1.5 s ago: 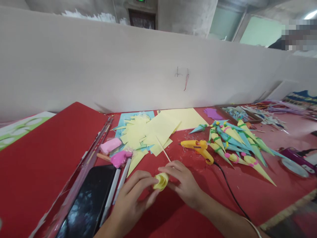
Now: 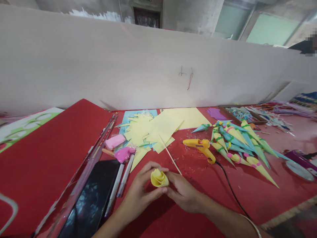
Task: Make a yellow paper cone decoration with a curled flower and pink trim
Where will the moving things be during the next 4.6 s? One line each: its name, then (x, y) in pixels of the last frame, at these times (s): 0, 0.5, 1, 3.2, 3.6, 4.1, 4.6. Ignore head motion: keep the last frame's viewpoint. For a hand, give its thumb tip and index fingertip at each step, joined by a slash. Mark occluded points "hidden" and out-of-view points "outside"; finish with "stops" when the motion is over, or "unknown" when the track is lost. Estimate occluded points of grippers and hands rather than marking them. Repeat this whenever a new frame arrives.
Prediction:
yellow rolled paper cone: (159, 178) (161, 188) (158, 187) (166, 207) (164, 188) (150, 178) (145, 183)
left hand: (167, 187)/(169, 175) (170, 194)/(165, 185) (169, 190)/(170, 185) (183, 223)/(184, 188) (171, 220)/(168, 180) (147, 181)/(149, 167) (148, 196)/(148, 163)
right hand: (160, 189)/(154, 184) (160, 194)/(156, 193) (164, 191)/(159, 190) unknown

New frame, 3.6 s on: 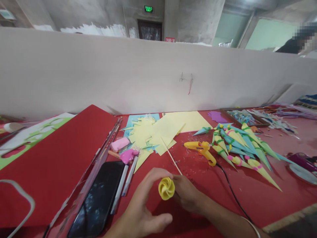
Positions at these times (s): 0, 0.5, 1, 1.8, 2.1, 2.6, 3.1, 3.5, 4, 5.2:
yellow rolled paper cone: (166, 188) (153, 177) (148, 182) (157, 181) (160, 181) (168, 184) (171, 181) (168, 188) (168, 191) (169, 194)
left hand: (172, 216)/(170, 179) (151, 180)/(152, 167) (151, 193)/(151, 163) unknown
right hand: (164, 190)/(162, 195) (165, 183)/(169, 192) (161, 192)/(167, 203) (160, 202)/(160, 208) (164, 196)/(162, 171) (167, 193)/(163, 180) (167, 188)/(165, 177) (163, 197)/(161, 183) (163, 199)/(157, 181) (169, 224)/(157, 188)

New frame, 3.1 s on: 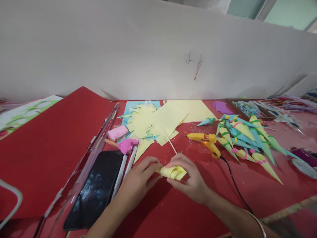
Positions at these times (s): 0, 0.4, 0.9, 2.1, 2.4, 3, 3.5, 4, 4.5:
yellow rolled paper cone: (173, 173) (170, 180) (169, 183) (171, 188) (170, 187) (170, 174) (168, 171) (169, 173) (172, 168)
left hand: (159, 174)/(164, 169) (161, 181)/(166, 177) (159, 181)/(168, 178) (159, 174)/(163, 172) (157, 173)/(163, 171) (159, 173)/(163, 171) (164, 182)/(154, 185) (166, 183)/(156, 186) (168, 188)/(157, 191)
right hand: (169, 180)/(167, 169) (164, 190)/(162, 176) (164, 192)/(158, 174) (173, 221)/(159, 182) (171, 219)/(158, 185) (178, 178)/(165, 168) (179, 163)/(168, 154) (169, 185)/(166, 167) (173, 173)/(169, 159)

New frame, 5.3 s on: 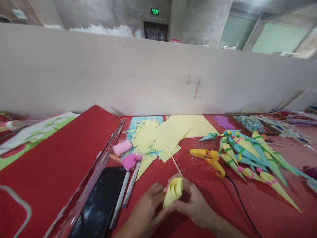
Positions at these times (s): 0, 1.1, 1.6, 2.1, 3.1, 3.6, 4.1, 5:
yellow rolled paper cone: (173, 192) (176, 184) (173, 175) stops
bag of bright pink clay: (131, 161) (138, 158) (165, 182) (166, 192) (167, 198) (167, 200) (168, 203) (162, 202)
left hand: (176, 205)/(175, 210) (142, 160)/(139, 154) (163, 188)/(167, 171) (177, 210)/(172, 175) (169, 200)/(167, 189) (164, 197)/(173, 195) (171, 210)/(174, 189) (173, 203)/(164, 213)
right hand: (170, 209)/(166, 193) (175, 184)/(178, 167) (179, 185)/(172, 178) (172, 197)/(169, 186) (166, 202)/(168, 203) (168, 212)/(157, 211) (172, 198)/(167, 207) (167, 212)/(166, 210)

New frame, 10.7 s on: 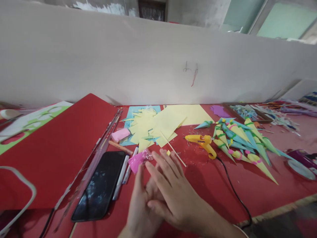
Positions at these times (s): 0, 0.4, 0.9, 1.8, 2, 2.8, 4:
yellow rolled paper cone: (168, 153) (168, 153) (168, 159) (159, 163) (160, 163) (157, 160) (163, 161)
small pink clay ball: hidden hidden (179, 147) (173, 151) (173, 152) (168, 150) (169, 153)
left hand: (141, 171)/(159, 155) (143, 150)/(164, 144) (165, 165)/(164, 162) (160, 166)/(161, 164) (161, 168)/(161, 164) (159, 163)/(159, 163) (157, 171)/(159, 155)
right hand: (144, 211)/(144, 165) (162, 184)/(151, 182) (179, 143)/(175, 144) (173, 153)/(171, 148) (173, 155)/(170, 150) (175, 155)/(166, 148) (176, 155)/(171, 140)

